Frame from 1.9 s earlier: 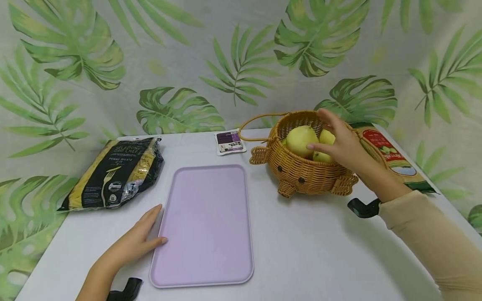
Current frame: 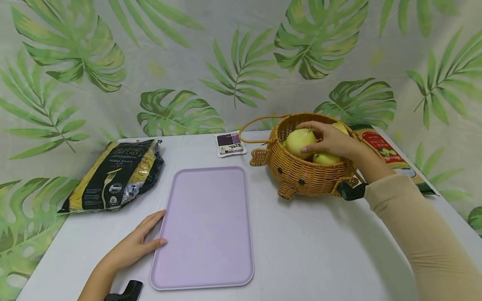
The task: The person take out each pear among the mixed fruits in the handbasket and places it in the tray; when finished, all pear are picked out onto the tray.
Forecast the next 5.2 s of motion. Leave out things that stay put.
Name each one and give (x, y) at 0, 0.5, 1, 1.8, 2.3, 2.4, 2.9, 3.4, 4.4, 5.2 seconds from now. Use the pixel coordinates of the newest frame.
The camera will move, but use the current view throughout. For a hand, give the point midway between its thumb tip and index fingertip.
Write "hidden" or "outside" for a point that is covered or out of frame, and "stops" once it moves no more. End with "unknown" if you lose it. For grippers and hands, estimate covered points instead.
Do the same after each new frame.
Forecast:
yellow-green pear: (300, 143) (306, 136) (278, 137) (202, 172) (193, 178) stops
right hand: (302, 138) (306, 130) (276, 132) (203, 167) (195, 173) (194, 173) (200, 165) (253, 148) (325, 143) (318, 153)

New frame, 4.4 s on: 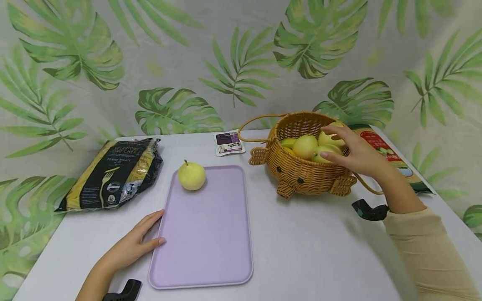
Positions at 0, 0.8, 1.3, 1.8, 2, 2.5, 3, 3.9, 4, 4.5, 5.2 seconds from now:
yellow-green pear: (328, 156) (326, 154) (325, 155) (324, 155) (325, 155) (324, 154) (322, 145) (237, 162) (232, 167) (226, 173) (221, 174)
right hand: (324, 142) (317, 152) (317, 153) (318, 153) (319, 154) (319, 150) (321, 136) (237, 153) (232, 158) (225, 163) (219, 164)

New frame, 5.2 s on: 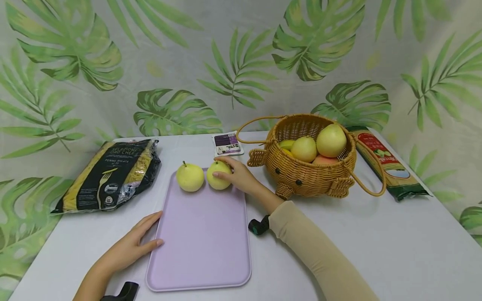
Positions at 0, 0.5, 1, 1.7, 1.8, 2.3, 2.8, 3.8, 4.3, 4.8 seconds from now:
yellow-green pear: (331, 140) (331, 140) (331, 140) (331, 140) (331, 140) (331, 140) (330, 141) (327, 142) (325, 132) (278, 150)
right hand: (218, 165) (225, 158) (298, 142) (350, 115) (349, 116) (337, 124) (333, 128) (326, 136) (324, 128) (280, 148)

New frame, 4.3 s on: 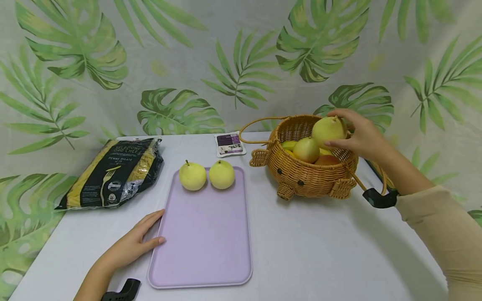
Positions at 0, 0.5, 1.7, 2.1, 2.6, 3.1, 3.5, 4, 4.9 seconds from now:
yellow-green pear: (328, 133) (282, 149) (194, 199) (189, 202) stops
right hand: (327, 129) (283, 148) (195, 194) (189, 198) (215, 172) (299, 142) (331, 127) (326, 128) (316, 134)

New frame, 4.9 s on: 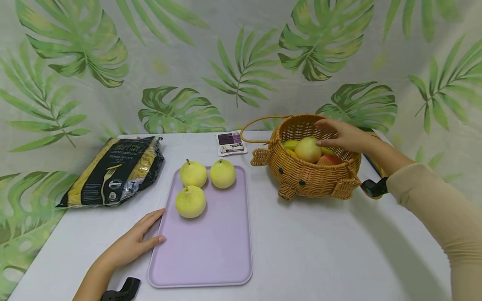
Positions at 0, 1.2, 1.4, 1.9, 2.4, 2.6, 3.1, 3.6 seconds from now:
yellow-green pear: (308, 150) (308, 150) (308, 150) (307, 149) (310, 140) (319, 132) (304, 133) hidden
right hand: (318, 133) (311, 136) (310, 139) (307, 143) (311, 132) (319, 125) (306, 127) unknown

